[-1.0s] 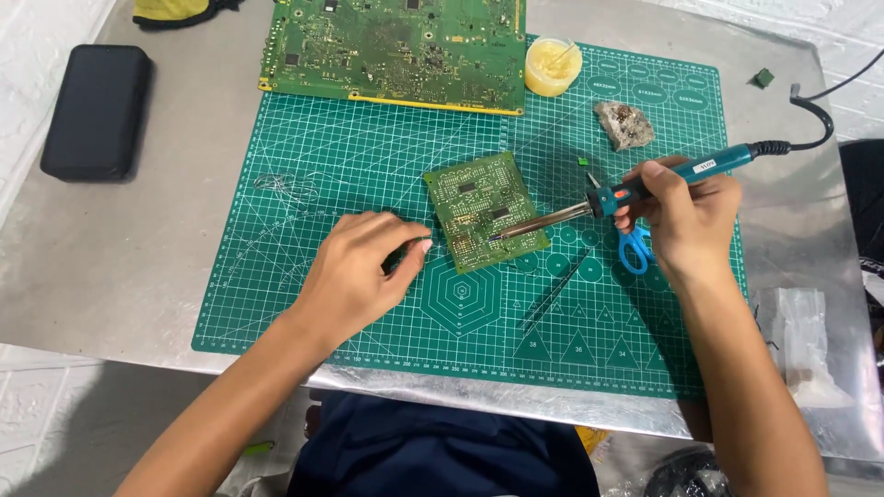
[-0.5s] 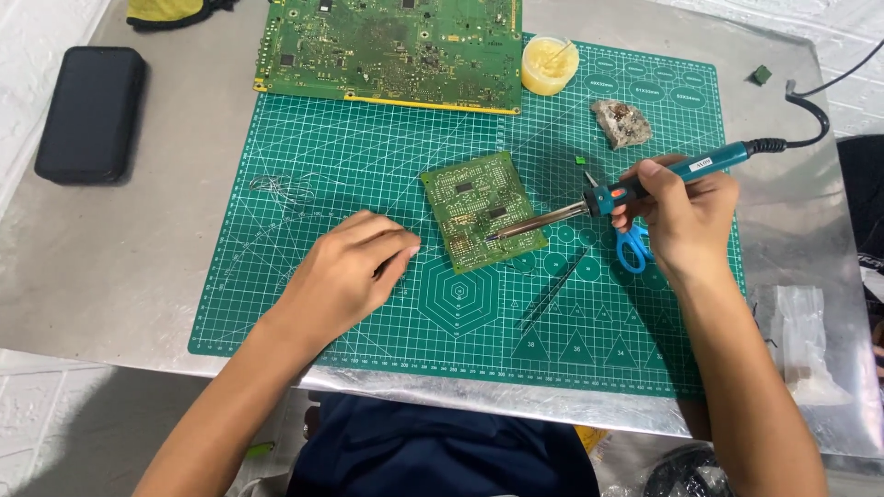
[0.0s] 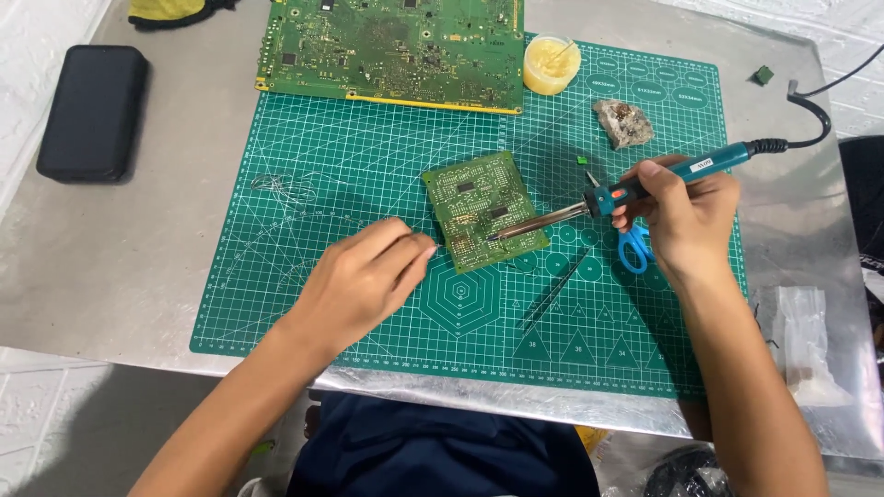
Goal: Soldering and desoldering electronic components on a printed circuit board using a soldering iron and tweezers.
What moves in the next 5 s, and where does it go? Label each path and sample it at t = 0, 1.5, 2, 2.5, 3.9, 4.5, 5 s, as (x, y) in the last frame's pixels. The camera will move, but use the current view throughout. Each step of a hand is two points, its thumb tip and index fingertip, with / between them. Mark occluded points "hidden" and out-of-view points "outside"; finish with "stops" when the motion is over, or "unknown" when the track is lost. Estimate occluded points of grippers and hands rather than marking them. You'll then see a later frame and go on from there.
right hand: (643, 165)/(628, 187) (637, 167)/(622, 188) stops

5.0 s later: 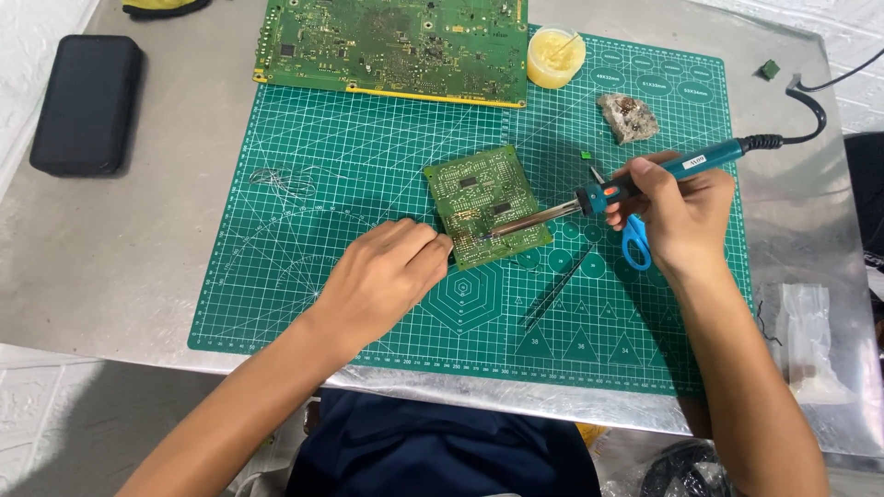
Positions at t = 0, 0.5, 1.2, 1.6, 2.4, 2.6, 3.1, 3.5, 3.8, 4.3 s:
teal soldering iron: (612, 192) (617, 190) (616, 190) (619, 189) (632, 184) (640, 179) (802, 129) (747, 140) (733, 137) (725, 137)
left hand: (437, 246)/(440, 250) (437, 246)/(440, 250) (438, 247)/(439, 254) (442, 250)/(442, 252) (450, 263)/(450, 254) (451, 267)/(452, 254) (456, 272)/(454, 257) stops
right hand: (636, 161)/(620, 184) (640, 161)/(624, 180) (639, 160)/(624, 180) (643, 159)/(626, 180) (656, 158)/(639, 179) (668, 151)/(648, 175) (847, 114)/(805, 151) (783, 119)/(766, 153) (757, 119)/(733, 153) (741, 119)/(731, 165)

